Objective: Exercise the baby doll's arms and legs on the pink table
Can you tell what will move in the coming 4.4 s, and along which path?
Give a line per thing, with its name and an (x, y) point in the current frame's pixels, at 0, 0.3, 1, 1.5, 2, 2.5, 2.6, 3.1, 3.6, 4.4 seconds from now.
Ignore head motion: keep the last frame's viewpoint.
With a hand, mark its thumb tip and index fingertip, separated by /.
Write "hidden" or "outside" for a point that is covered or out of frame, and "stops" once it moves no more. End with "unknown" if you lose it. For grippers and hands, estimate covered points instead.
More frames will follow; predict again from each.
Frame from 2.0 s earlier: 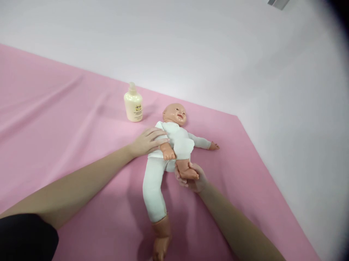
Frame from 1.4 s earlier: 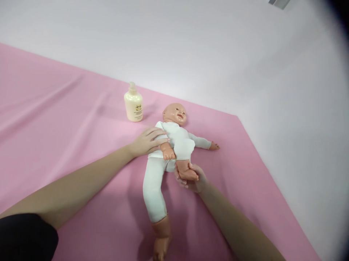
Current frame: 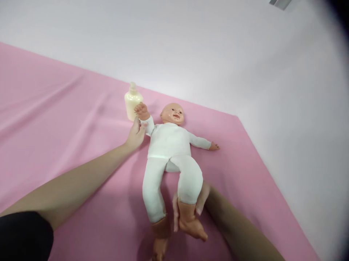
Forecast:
left hand: (146, 123)/(147, 115) (158, 142)/(164, 135) (153, 131)/(154, 121) (145, 121)/(146, 116) (148, 124)/(149, 117) (157, 136)/(159, 126) (158, 139)/(161, 128) (158, 143)/(165, 135) (157, 144)/(166, 137) (159, 146)/(167, 138)
right hand: (201, 214)/(180, 217) (202, 171)/(186, 180) (196, 171)/(180, 178) (195, 207)/(174, 206) (201, 194)/(180, 199) (201, 168)/(186, 177) (199, 165)/(185, 173) (193, 157)/(181, 166) (190, 157)/(179, 165) (187, 158)/(176, 164)

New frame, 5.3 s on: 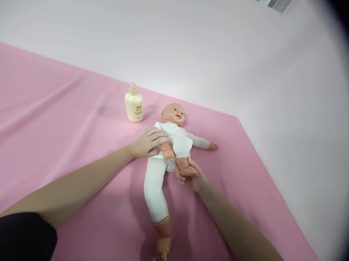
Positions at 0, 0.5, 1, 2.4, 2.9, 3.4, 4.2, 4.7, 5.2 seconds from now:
right hand: (188, 159)/(175, 165) (191, 168)/(175, 174) (204, 228)/(182, 230) unknown

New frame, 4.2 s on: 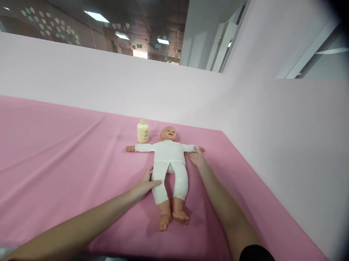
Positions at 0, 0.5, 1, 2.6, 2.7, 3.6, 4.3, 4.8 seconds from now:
left hand: (164, 179)/(159, 165) (161, 202)/(164, 203) (167, 150)/(166, 158) (155, 157)/(158, 169) (150, 166)/(156, 177) (154, 149)/(157, 159) (141, 185)/(147, 185) (155, 152)/(159, 162)
right hand: (193, 148)/(189, 147) (194, 146)/(194, 143) (181, 152)/(181, 146) (180, 152)/(179, 146) (183, 149)/(185, 142) (180, 153)/(177, 148) (194, 146)/(202, 141) (179, 155)/(174, 149)

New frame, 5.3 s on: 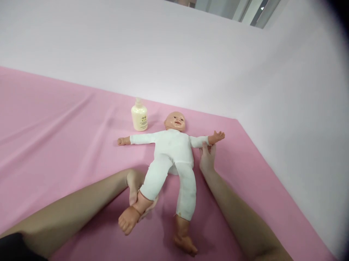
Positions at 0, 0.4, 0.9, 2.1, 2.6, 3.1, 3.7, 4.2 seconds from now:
left hand: (135, 202)/(153, 186) (126, 203)/(140, 206) (156, 154)/(159, 168) (155, 156)/(161, 171) (143, 196)/(155, 193) unknown
right hand: (204, 143)/(210, 136) (206, 142)/(210, 136) (183, 156)/(181, 147) (185, 154)/(182, 145) (208, 142)/(210, 138) (198, 145)/(202, 137) (204, 142)/(207, 137) (205, 142)/(213, 135)

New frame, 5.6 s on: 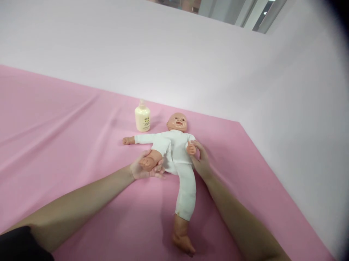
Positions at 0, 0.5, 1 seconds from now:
right hand: (190, 153)/(192, 144) (200, 147)/(206, 139) (202, 147)/(207, 138)

